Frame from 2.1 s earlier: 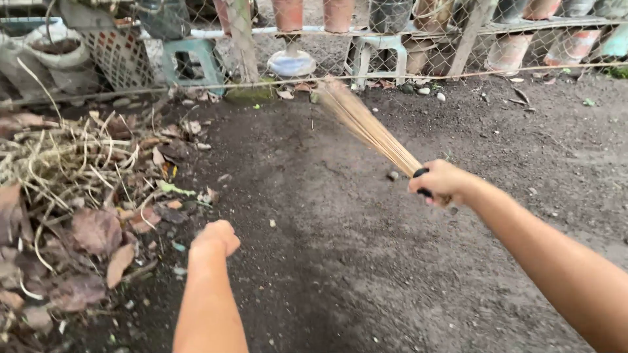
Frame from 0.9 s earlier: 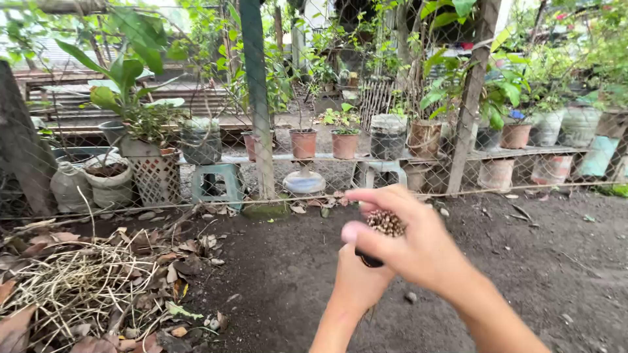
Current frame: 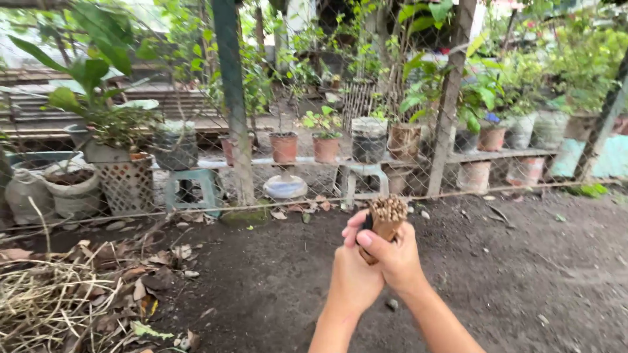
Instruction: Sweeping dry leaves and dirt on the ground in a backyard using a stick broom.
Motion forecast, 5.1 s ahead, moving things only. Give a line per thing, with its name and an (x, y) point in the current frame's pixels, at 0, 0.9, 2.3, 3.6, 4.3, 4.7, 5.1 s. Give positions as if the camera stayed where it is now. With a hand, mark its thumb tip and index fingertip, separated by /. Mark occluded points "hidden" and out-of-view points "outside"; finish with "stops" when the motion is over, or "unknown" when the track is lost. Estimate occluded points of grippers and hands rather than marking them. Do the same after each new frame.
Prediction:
stick broom with black band: (383, 227) (368, 241) (361, 251) (351, 258) (352, 257) (364, 248) (362, 255)
left hand: (387, 248)/(385, 241) (375, 262)/(372, 255) (375, 269)/(373, 259) (368, 275)/(362, 259) (373, 266)/(368, 252) (377, 266)/(377, 247) (374, 267)/(372, 249)
right hand: (361, 234)/(355, 222) (344, 253)/(339, 239) (338, 263)/(335, 252) (329, 277)/(330, 261) (329, 278)/(329, 264) (339, 269)/(337, 256) (334, 282)/(336, 262)

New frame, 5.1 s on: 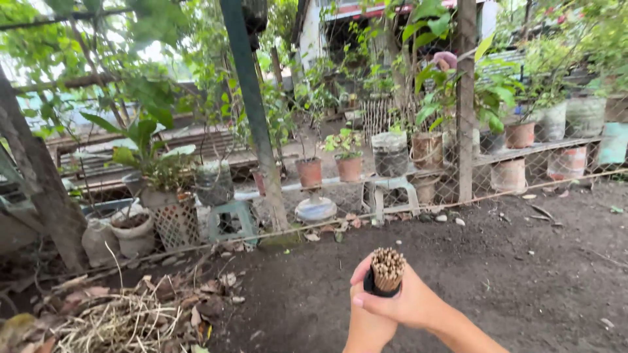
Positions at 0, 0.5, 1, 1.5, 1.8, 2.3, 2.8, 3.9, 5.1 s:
left hand: (399, 285)/(396, 267) (401, 290)/(398, 275) (401, 288)/(400, 274) (401, 288)/(401, 272) (400, 289)/(400, 274) (387, 279)/(383, 265) (381, 277)/(387, 273) (392, 284)/(391, 271) (398, 303)/(396, 285)
right hand: (360, 302)/(360, 283) (357, 294)/(361, 283) (356, 296)/(361, 286) (356, 294)/(360, 285) (355, 295)/(360, 286) (362, 296)/(364, 285) (363, 298)/(364, 284) (365, 298)/(361, 285) (372, 314)/(354, 280)

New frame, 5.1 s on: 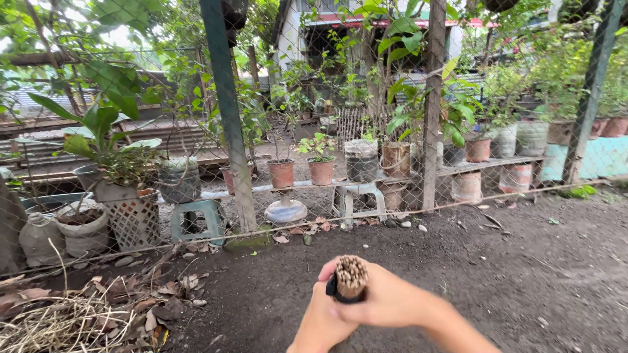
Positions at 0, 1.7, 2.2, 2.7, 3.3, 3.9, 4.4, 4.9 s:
stick broom with black band: (349, 280) (369, 320) (355, 282) (393, 268) (318, 267) (320, 277) (404, 284) (327, 280)
right hand: (340, 311)/(325, 277) outside (342, 324)/(348, 320) (378, 299)/(382, 300) (332, 284)/(330, 297) (351, 292)/(348, 300) (378, 294)/(385, 294) (344, 318)/(347, 320)

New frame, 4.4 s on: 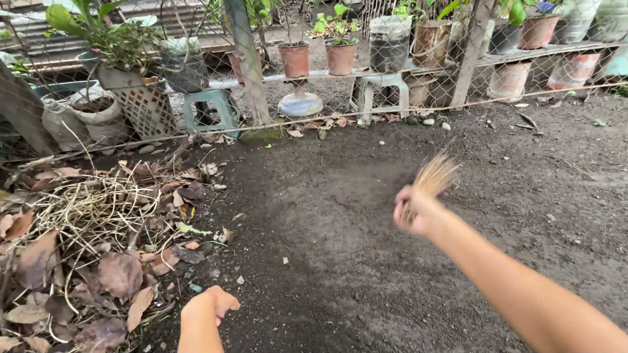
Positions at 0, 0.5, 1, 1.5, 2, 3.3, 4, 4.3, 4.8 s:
stick broom with black band: (426, 186) (344, 177) (327, 189) (307, 246) (282, 255) (293, 181) (289, 207) (292, 246) (303, 236)
left hand: (235, 309)/(220, 318) (237, 305)/(225, 311) (226, 317)/(215, 313) (228, 313)/(217, 309) (213, 318)/(203, 312) (204, 324)/(195, 321) (208, 321)/(198, 317) stops
right hand: (397, 195)/(403, 195) (359, 214)/(362, 216) (354, 210)/(353, 217) (341, 279)/(347, 277) (331, 279)/(321, 264) (344, 223)/(341, 208) (342, 244)/(332, 230) (348, 262)/(335, 249) (352, 247)/(344, 238)

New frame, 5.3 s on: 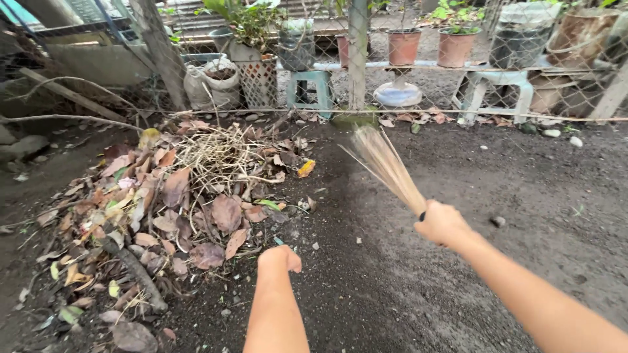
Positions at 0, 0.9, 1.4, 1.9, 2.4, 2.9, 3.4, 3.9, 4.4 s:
stick broom with black band: (397, 179) (377, 220) (386, 205) (426, 196) (414, 170) (378, 188) (374, 205) (398, 207) (400, 203)
right hand: (422, 225)/(430, 214) (418, 259)/(418, 240) (449, 244)/(449, 230) (501, 233)/(499, 220) (480, 222)/(485, 210) (464, 229)/(453, 208) (460, 242)/(450, 230) (475, 245)/(463, 236) (465, 243)/(457, 230)

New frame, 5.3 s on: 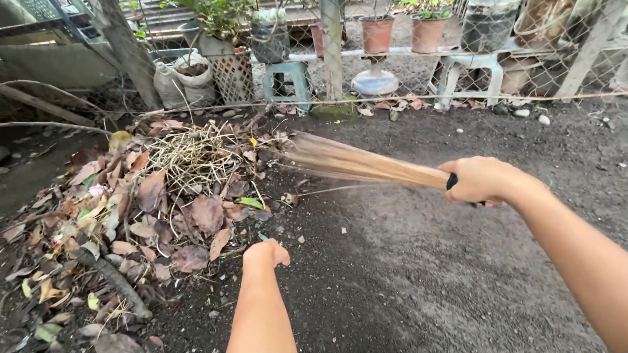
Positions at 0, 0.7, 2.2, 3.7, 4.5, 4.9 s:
stick broom with black band: (381, 169) (406, 172) (612, 227) (499, 221) stops
left hand: (284, 264)/(274, 263) (285, 264)/(275, 262) (294, 261)/(282, 263) (299, 266)/(288, 268) stops
right hand: (453, 200)/(437, 174) (455, 212)/(457, 207) (585, 258)/(592, 261) (502, 281)/(515, 270) stops

